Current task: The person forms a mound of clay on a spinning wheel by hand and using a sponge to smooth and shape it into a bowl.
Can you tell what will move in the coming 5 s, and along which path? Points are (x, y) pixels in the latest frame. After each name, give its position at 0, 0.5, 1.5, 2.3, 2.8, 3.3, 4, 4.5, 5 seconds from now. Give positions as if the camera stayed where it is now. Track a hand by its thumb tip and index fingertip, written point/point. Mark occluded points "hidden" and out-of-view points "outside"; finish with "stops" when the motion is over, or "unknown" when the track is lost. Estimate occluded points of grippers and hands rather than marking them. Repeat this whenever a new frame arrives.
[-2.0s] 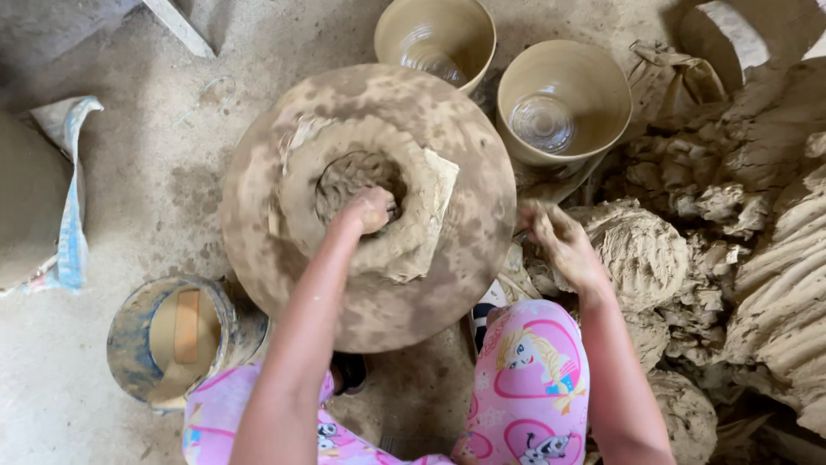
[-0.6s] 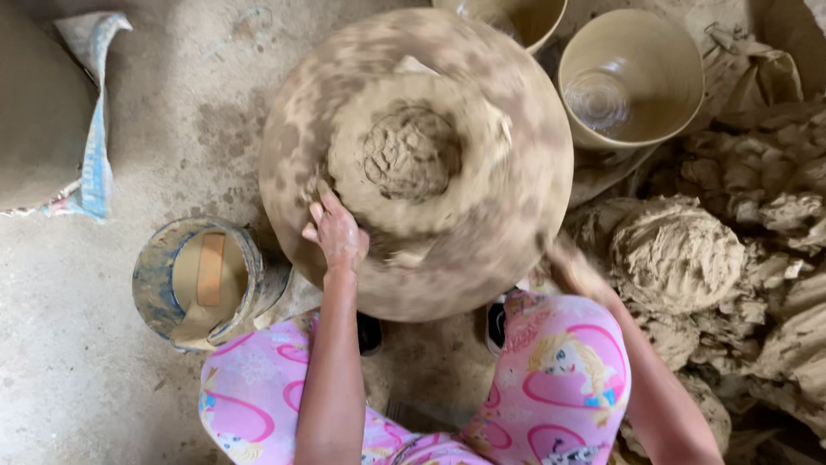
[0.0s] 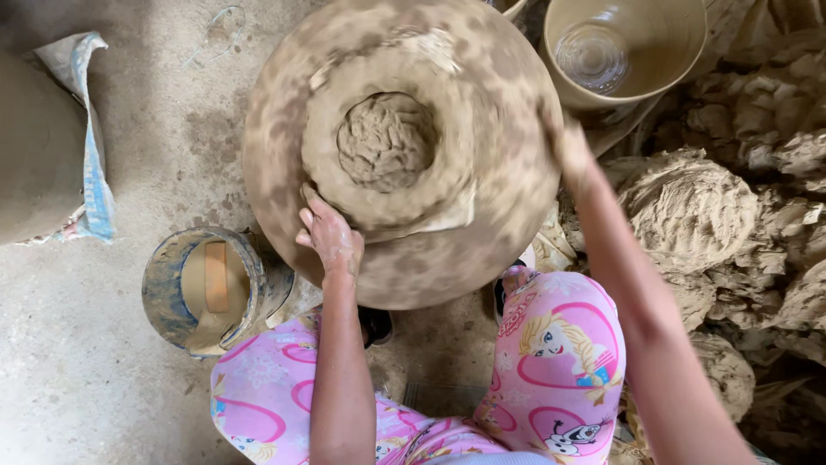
round pottery wheel: (403, 152) (398, 150) (394, 169) (389, 171) (387, 165) (386, 164) (384, 165) (386, 159) (387, 170)
ring-shaped mound of clay: (387, 139) (390, 133) (379, 166) (383, 159) (374, 149) (373, 147) (375, 145) (371, 147) (378, 152)
left hand: (350, 235)/(305, 192) (353, 232)/(305, 188) (352, 117)/(322, 76) (396, 128)/(394, 129) (393, 159)/(395, 165) (396, 143)/(389, 152) (387, 157)/(393, 155) (398, 143)/(391, 147) (339, 101)/(278, 53)
right hand: (544, 108)/(548, 110) (568, 241)/(564, 198) (578, 230)/(575, 196) (576, 151)/(525, 151) (579, 150)/(523, 149) (583, 154)/(528, 152) (585, 154)/(532, 148) (591, 152)/(533, 146) (576, 159)/(523, 154)

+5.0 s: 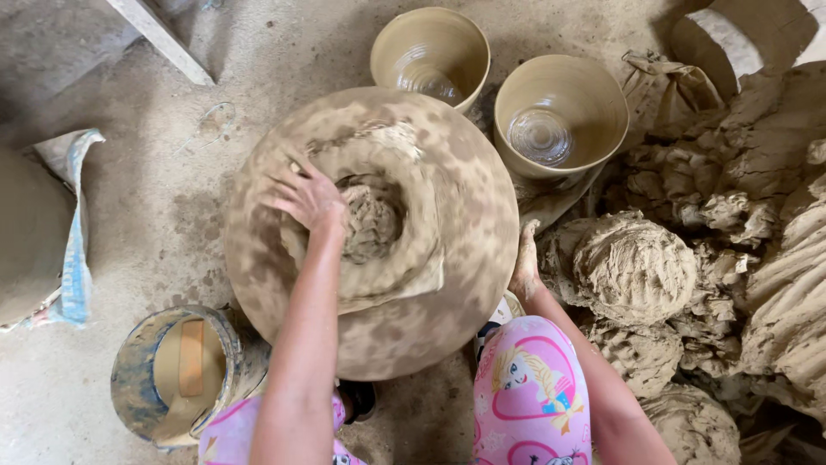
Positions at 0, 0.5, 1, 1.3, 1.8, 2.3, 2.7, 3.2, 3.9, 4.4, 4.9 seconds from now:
left hand: (329, 176)/(278, 140) (347, 180)/(338, 126) (350, 173)/(338, 140) (353, 165)/(323, 131) (378, 187)/(344, 136) (376, 198)/(338, 130) (377, 195)/(347, 127) (374, 186)/(370, 132) (374, 185)/(365, 136) (364, 227)/(351, 214) (363, 226)/(356, 221)
right hand: (536, 220)/(492, 217) (546, 211)/(516, 207) (516, 159)/(499, 163) (501, 255)/(502, 245) (512, 182)/(516, 167) (530, 255)/(531, 237) (503, 191)/(511, 178) (541, 257)/(533, 232) (492, 144)/(502, 137) (404, 392)/(406, 380) (502, 131)/(496, 138)

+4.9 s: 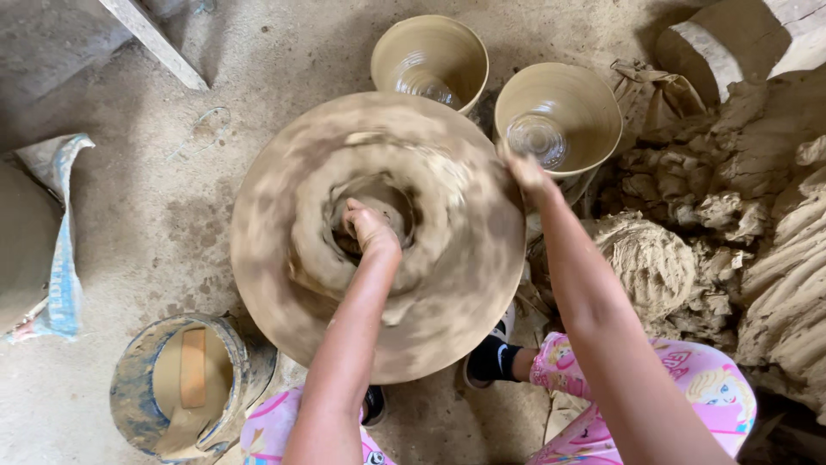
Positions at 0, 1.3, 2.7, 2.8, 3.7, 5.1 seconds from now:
round pottery wheel: (378, 238) (386, 236) (383, 230) (383, 230) (383, 245) (403, 219)
ring-shaped mound of clay: (373, 217) (376, 215) (374, 211) (374, 212) (378, 213) (350, 225)
left hand: (366, 233)/(359, 229) (368, 225)/(360, 222) (372, 232)/(367, 223) (371, 240)/(369, 223) (375, 249)/(399, 228) (233, 323)/(235, 326)
right hand: (505, 137)/(495, 144) (485, 227)/(469, 194) (420, 416)/(396, 388) (420, 415)/(396, 387) (457, 364)/(442, 320) (534, 127)/(540, 125)

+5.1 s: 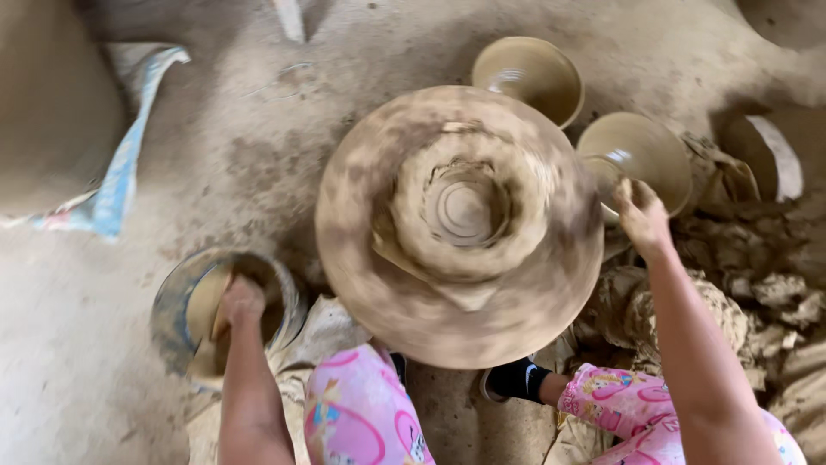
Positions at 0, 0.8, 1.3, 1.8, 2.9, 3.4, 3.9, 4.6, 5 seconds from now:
round pottery wheel: (460, 227) (436, 235) (457, 236) (456, 229) (466, 224) (436, 236) (435, 228) (425, 237) (443, 231)
ring-shaped mound of clay: (467, 204) (467, 204) (455, 210) (463, 209) (449, 201) (446, 217) (448, 211) (444, 218) (445, 217)
left hand: (253, 280)/(252, 284) (219, 210)/(206, 244) (385, 188)/(390, 209) (391, 195)/(407, 221) (506, 238)/(511, 210) (463, 151)/(435, 133) (397, 146)/(377, 170) (402, 149)/(386, 169) (395, 151)/(379, 177)
right hand: (617, 179)/(617, 179) (449, 438)/(431, 400) (452, 464)/(428, 424) (453, 447)/(431, 410) (474, 432)/(450, 389) (551, 176)/(562, 157) (438, 420)/(428, 393) (454, 377)/(439, 402) (565, 142)/(562, 141)

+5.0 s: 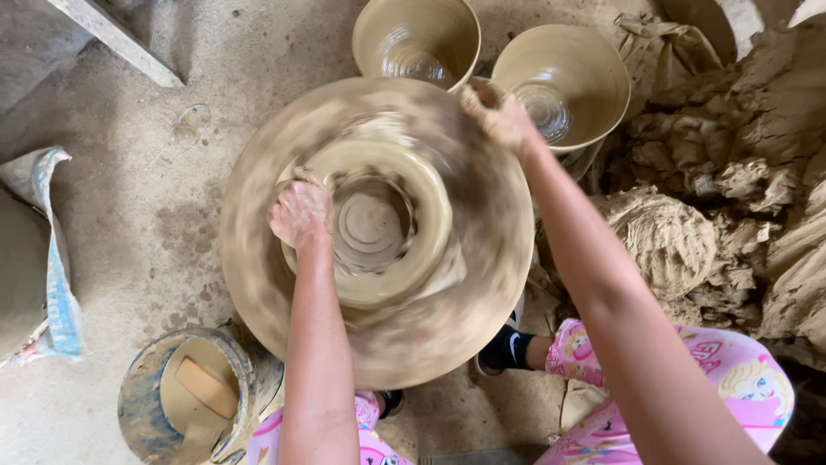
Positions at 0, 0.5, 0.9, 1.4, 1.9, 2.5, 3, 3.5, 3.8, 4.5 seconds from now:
left hand: (300, 168)/(301, 196) (300, 173)/(307, 200) (305, 180)/(305, 201) (308, 182)/(311, 203) (308, 180)/(307, 199) (300, 181)/(308, 205) (301, 186)/(308, 209) (302, 191)/(301, 210) (296, 193)/(305, 210) (325, 202)/(295, 174)
right hand: (465, 93)/(472, 85) (433, 385)/(414, 361) (498, 160)/(492, 153) (427, 168)/(429, 137) (421, 440)/(408, 419) (479, 318)/(479, 319) (483, 97)/(499, 83) (438, 266)/(430, 233) (500, 172)/(503, 190) (450, 308)/(441, 304)

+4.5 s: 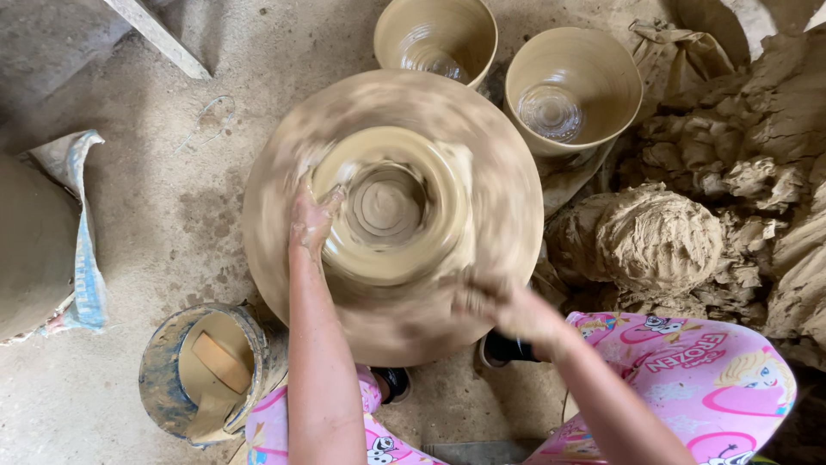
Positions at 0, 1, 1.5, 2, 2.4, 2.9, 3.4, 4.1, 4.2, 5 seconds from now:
round pottery wheel: (392, 218) (394, 218) (397, 217) (394, 221) (397, 218) (399, 211) (393, 201) (444, 214) (446, 216) (411, 232)
ring-shaped mound of clay: (388, 204) (385, 205) (384, 204) (387, 208) (383, 206) (383, 203) (376, 191) (381, 187) (383, 188) (393, 213)
left hand: (344, 191)/(316, 164) (347, 196)/(310, 175) (344, 202)/(308, 184) (346, 205)/(302, 175) (343, 209)/(297, 171) (346, 208)/(296, 170) (342, 208)/(292, 166) (341, 209)/(287, 165) (344, 209)/(288, 166) (353, 119)/(315, 53)
right hand: (460, 297)/(452, 294) (500, 113)/(504, 111) (456, 279)/(448, 250) (467, 342)/(449, 330) (494, 116)/(505, 97) (441, 369)/(423, 344) (507, 259)/(500, 249) (547, 317)/(519, 247) (532, 327)/(508, 250) (467, 302)/(452, 233)

